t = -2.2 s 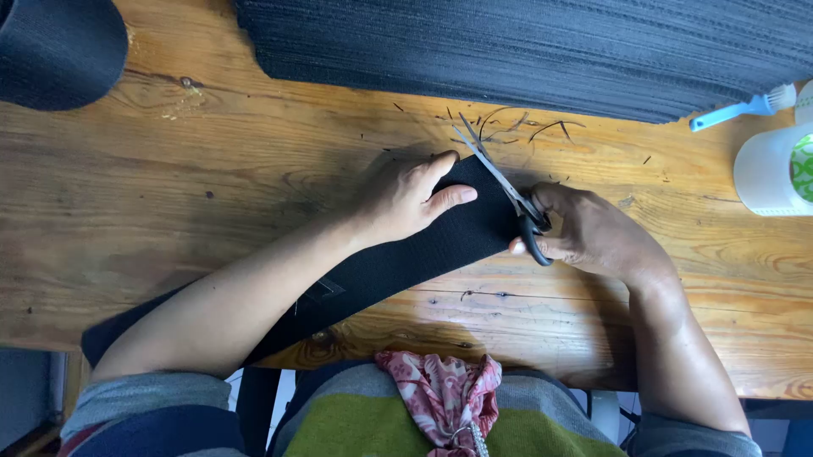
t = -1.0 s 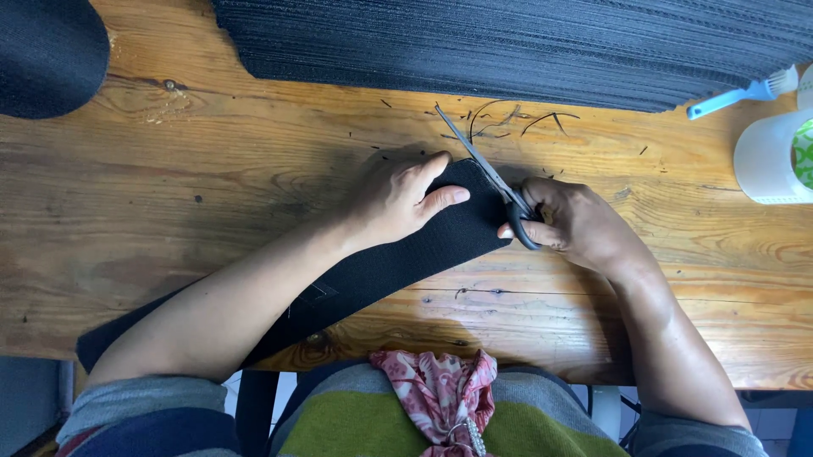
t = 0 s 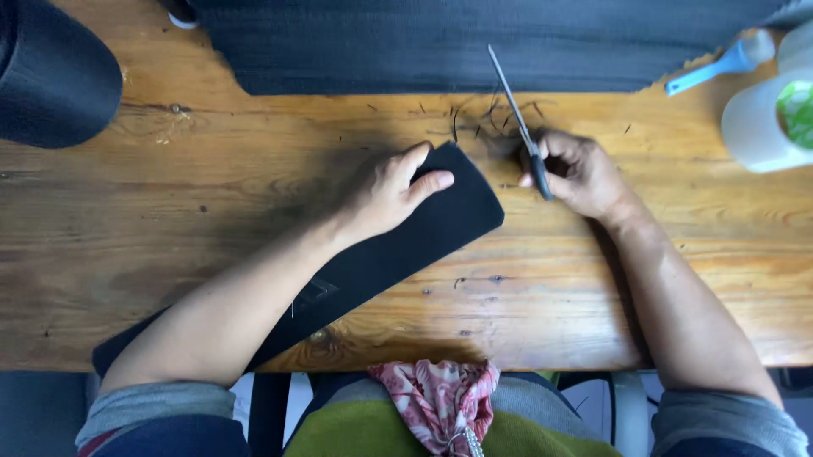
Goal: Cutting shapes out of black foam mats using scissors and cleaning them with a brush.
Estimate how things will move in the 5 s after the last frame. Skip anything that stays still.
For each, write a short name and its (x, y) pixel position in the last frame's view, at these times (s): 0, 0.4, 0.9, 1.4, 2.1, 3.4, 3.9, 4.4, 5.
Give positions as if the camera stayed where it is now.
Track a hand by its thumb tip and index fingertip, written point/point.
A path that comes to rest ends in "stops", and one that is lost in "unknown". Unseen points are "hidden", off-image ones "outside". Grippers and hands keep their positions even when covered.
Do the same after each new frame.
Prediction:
black-handled scissors: (526, 137) (544, 125) (526, 145) (492, 172) (496, 164) (507, 157) (502, 156) (501, 149) (484, 139)
right hand: (516, 187)/(538, 175) (508, 175)/(520, 169) (498, 202)/(513, 208) (493, 219)/(505, 211) (488, 212)/(507, 211) (502, 200)/(512, 205) (499, 202)/(512, 208) (489, 195)/(505, 199) (477, 180)/(491, 178)

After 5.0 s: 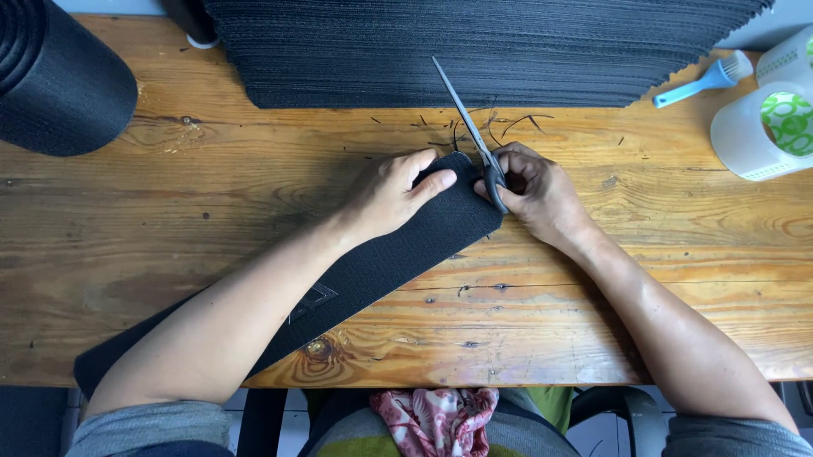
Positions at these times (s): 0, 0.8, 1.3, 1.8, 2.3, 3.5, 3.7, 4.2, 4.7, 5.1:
black-handled scissors: (481, 149) (480, 151) (478, 150) (505, 162) (523, 158) (513, 186) (506, 185) stops
left hand: (453, 175)/(437, 156) (454, 175)/(437, 156) (452, 177)/(436, 157) (452, 176)/(418, 187) (449, 179)/(436, 168) (450, 174)/(413, 186) stops
right hand: (476, 188)/(489, 187) (476, 189)/(491, 190) (475, 189)/(491, 189) (519, 210)/(525, 195) (539, 211)/(524, 187) (545, 238)/(544, 215) (535, 237)/(538, 213) (532, 237)/(535, 211) (525, 234)/(533, 205) (525, 235)/(533, 206)

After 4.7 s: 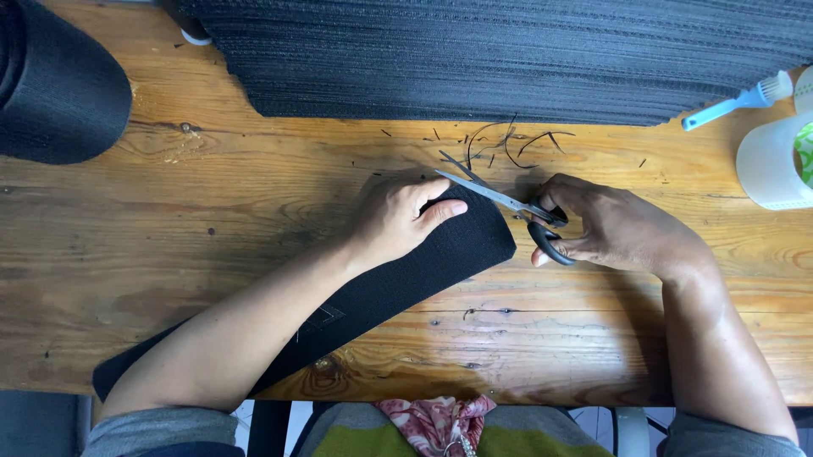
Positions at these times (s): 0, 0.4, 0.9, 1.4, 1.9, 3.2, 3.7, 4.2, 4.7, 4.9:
black-handled scissors: (514, 206) (514, 207) (521, 207) (516, 206) (517, 204) (522, 206) (525, 202) (528, 205) (544, 199) (541, 198)
left hand: (465, 202)/(431, 208) (465, 203)/(430, 209) (464, 207)/(448, 197) (467, 206)/(431, 211) (466, 206)/(441, 206) (466, 205)/(436, 210) (466, 205)/(428, 211) stops
right hand: (536, 263)/(546, 229) (536, 263)/(547, 231) (544, 263)/(552, 224) (540, 262)/(551, 231) (541, 259)/(548, 228) (547, 259)/(554, 225) (552, 257)/(554, 227) (556, 259)/(557, 229) (572, 251)/(574, 234) (573, 248)/(566, 237)

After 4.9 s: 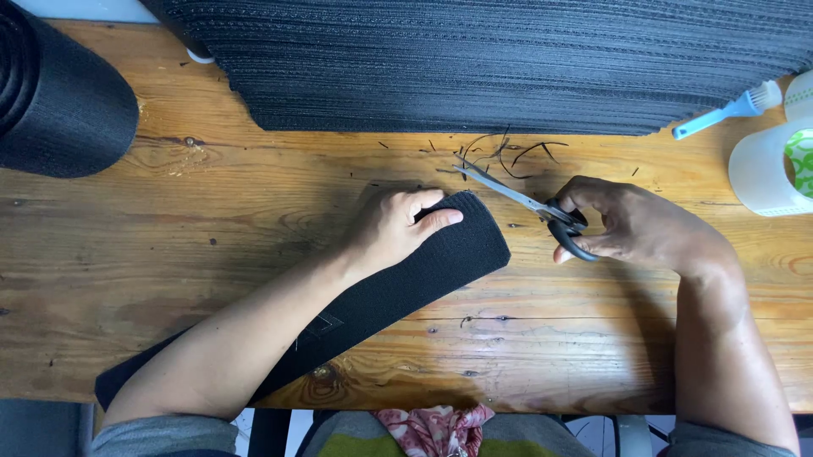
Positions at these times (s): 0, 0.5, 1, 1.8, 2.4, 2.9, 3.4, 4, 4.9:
black-handled scissors: (535, 206) (539, 211) (546, 206) (533, 218) (517, 214) (526, 190) (530, 191) (528, 191) (518, 208)
left hand: (461, 214)/(425, 222) (461, 214)/(421, 223) (461, 214)/(424, 220) (459, 216)/(444, 199) (458, 216)/(444, 204) (457, 215)/(444, 200) (457, 216)/(444, 194) (460, 214)/(419, 220) (460, 214)/(437, 212)
right hand: (567, 255)/(560, 244) (573, 255)/(574, 251) (579, 249)/(578, 248) (563, 269)/(572, 246) (546, 267)/(552, 238) (553, 238)/(555, 225) (551, 241)/(557, 225) (554, 236)/(554, 224) (542, 258)/(550, 228)

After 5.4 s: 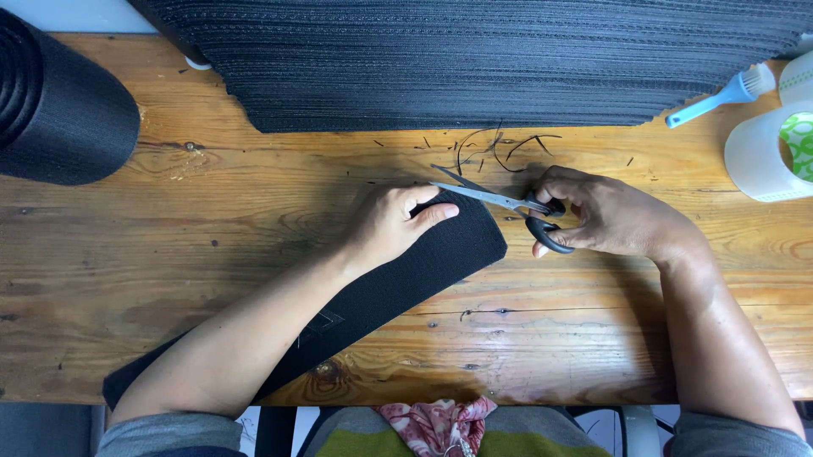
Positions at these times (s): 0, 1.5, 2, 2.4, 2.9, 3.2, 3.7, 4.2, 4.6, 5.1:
black-handled scissors: (512, 204) (510, 201) (517, 203) (513, 202) (523, 201) (522, 202) (521, 206) (529, 198) (528, 204) (520, 207)
left hand: (454, 211)/(443, 197) (455, 209)/(430, 215) (453, 212)/(441, 191) (455, 209)/(432, 215) (456, 211)/(434, 209) (455, 211)/(441, 195) (457, 211)/(439, 211) (456, 211)/(440, 194) (455, 210)/(433, 205) (456, 209)/(430, 211)
right hand: (538, 254)/(542, 223) (534, 252)/(539, 213) (544, 253)/(547, 222) (540, 250)/(545, 224) (546, 251)/(550, 226) (548, 251)/(554, 227) (549, 254)/(555, 232) (560, 240)/(559, 232) (560, 252)/(563, 233) (546, 256)/(553, 233)

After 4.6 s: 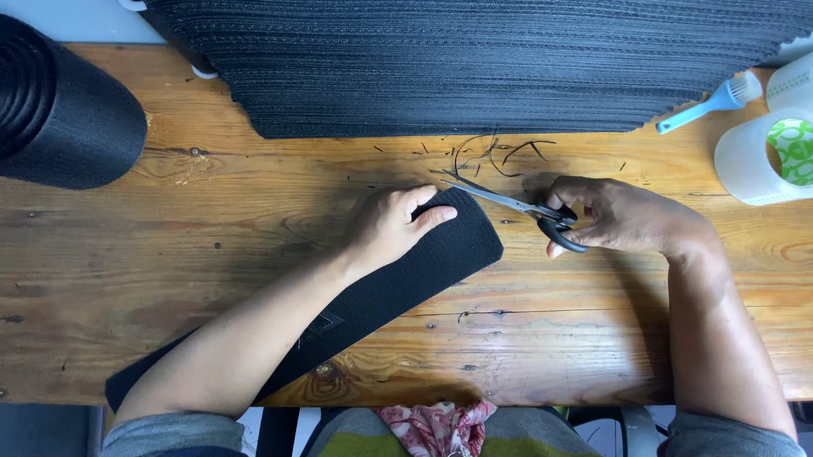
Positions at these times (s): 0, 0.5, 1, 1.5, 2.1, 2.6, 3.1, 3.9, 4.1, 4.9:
black-handled scissors: (523, 207) (516, 210) (507, 209) (502, 206) (500, 206) (505, 205) (520, 202) (514, 212) (515, 199) (530, 196)
left hand: (453, 212)/(431, 209) (454, 212)/(429, 214) (451, 212)/(438, 201) (453, 210)/(433, 208) (455, 210)/(429, 215) (456, 211)/(420, 219) (454, 214)/(441, 189) (455, 213)/(438, 204) (456, 213)/(431, 213) (456, 213)/(432, 211)
right hand: (556, 254)/(558, 235) (541, 257)/(549, 235) (531, 257)/(540, 228) (525, 258)/(538, 222) (520, 260)/(530, 221) (529, 258)/(537, 222) (542, 255)/(545, 224) (542, 261)/(546, 231) (532, 250)/(537, 214) (553, 246)/(563, 227)

